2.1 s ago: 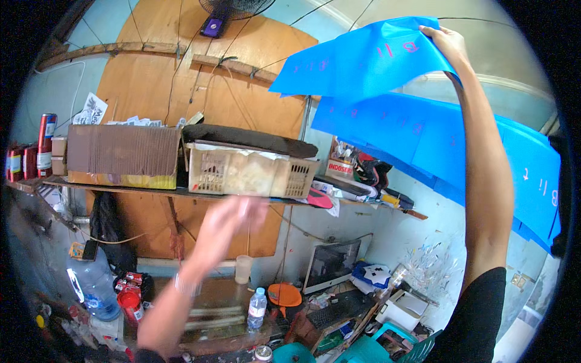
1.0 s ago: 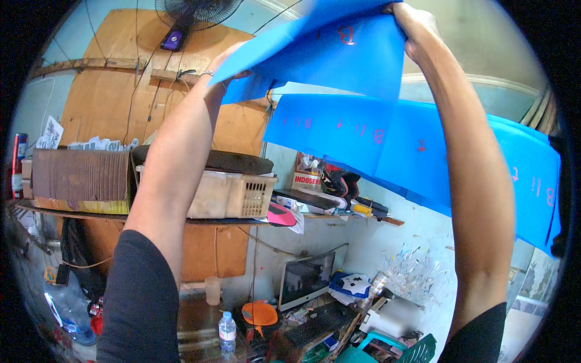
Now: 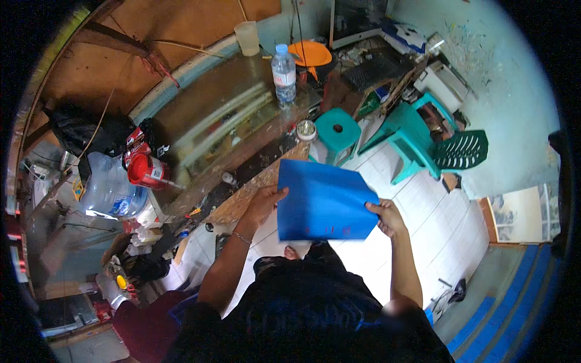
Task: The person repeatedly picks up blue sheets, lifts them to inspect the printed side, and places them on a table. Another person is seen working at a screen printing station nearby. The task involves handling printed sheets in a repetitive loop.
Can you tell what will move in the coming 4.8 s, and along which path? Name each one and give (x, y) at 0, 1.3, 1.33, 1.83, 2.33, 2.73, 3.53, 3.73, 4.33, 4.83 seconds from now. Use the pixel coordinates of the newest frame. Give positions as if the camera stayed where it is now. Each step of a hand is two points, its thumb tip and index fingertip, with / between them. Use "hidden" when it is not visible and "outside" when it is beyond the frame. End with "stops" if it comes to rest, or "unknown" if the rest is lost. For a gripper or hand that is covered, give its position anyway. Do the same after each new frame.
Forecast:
left hand: (286, 192)/(290, 193) (219, 147)/(230, 143) (222, 148)/(233, 144) (295, 167)/(302, 167) (251, 273)/(255, 266) outside outside outside outside outside

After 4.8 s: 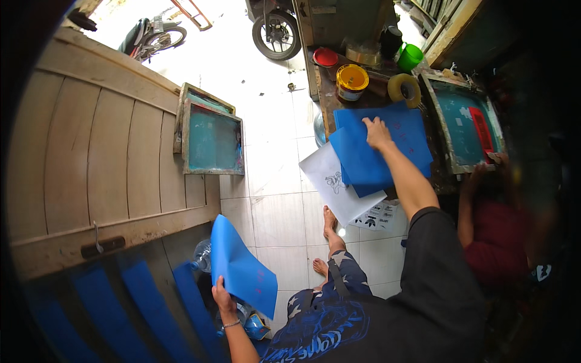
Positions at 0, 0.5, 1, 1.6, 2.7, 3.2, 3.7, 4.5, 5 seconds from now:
blue printed sheet: (241, 268) (247, 235) (240, 229) (366, 282) (474, 341) (480, 358) (475, 359) (478, 354) hidden
blue printed sheet: (372, 159) (376, 166) (395, 268) outside hidden hidden hidden hidden hidden
left hand: (220, 277)/(227, 273) (206, 253)/(212, 251) (218, 241)/(214, 249) (372, 298)/(367, 294) (480, 343)/(481, 338) (486, 354)/(486, 351) (483, 356)/(484, 353) (496, 346)/(496, 345) outside
right hand: (370, 137)/(364, 123) (381, 148)/(375, 139) (404, 288)/(405, 282) outside unknown

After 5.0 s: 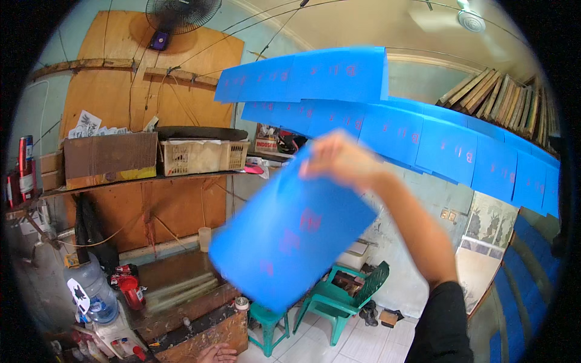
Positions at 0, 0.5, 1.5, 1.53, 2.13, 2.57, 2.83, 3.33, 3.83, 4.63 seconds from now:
blue printed sheet: (290, 231) (403, 44) (400, 81) stops
left hand: (215, 346)/(226, 346) (240, 341)/(249, 339) outside outside unknown
right hand: (310, 170)/(310, 173) (437, 35)/(433, 37) (460, 97)/(454, 92) (465, 111)/(460, 103) unknown

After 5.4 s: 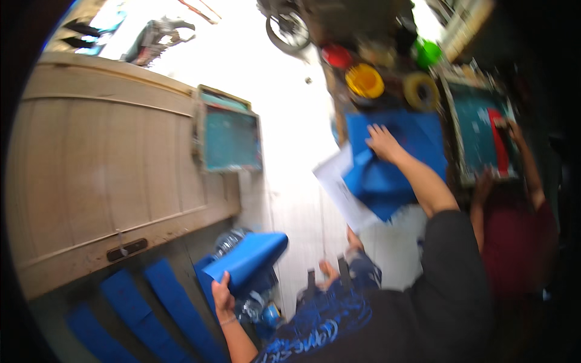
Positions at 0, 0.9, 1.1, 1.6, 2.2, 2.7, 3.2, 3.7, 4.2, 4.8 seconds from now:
blue printed sheet: (247, 259) (266, 238) (296, 248) (401, 307) (436, 346) outside outside outside outside hidden
blue printed sheet: (390, 172) (367, 298) (364, 330) outside hidden hidden hidden hidden hidden hidden
left hand: (227, 272)/(228, 267) (245, 247)/(245, 250) (275, 257)/(272, 257) (403, 310)/(400, 308) (441, 347)/(441, 344) (450, 356)/(451, 356) outside outside outside outside
right hand: (375, 146)/(370, 142) (383, 328)/(386, 323) (376, 358)/(382, 354) outside unknown

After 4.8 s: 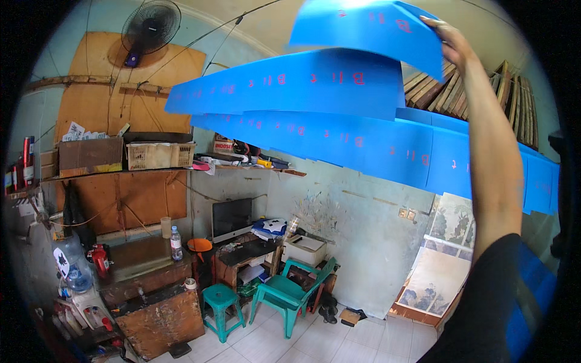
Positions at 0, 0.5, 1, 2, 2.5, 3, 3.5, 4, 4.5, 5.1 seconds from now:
blue printed sheet: (372, 32) (443, 100) hidden hidden hidden hidden (521, 124) stops
blue printed sheet: hidden hidden hidden hidden hidden hidden hidden (413, 202) (483, 90) (491, 121)
right hand: (418, 17)/(412, 19) (460, 67)/(455, 68) (440, 246)/(450, 239) unknown

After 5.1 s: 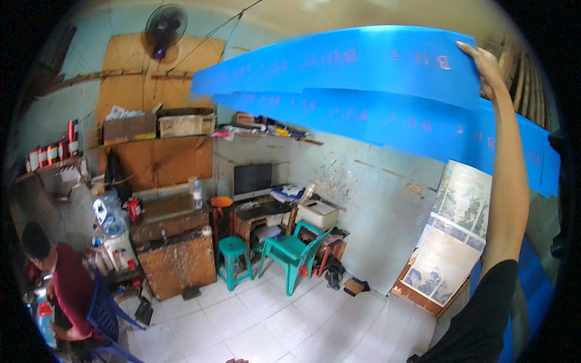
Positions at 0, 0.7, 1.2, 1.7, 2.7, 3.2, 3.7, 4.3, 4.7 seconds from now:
blue printed sheet: hidden hidden hidden hidden hidden hidden (417, 35) (500, 86) (437, 3)
right hand: (459, 43)/(459, 49) outside outside unknown

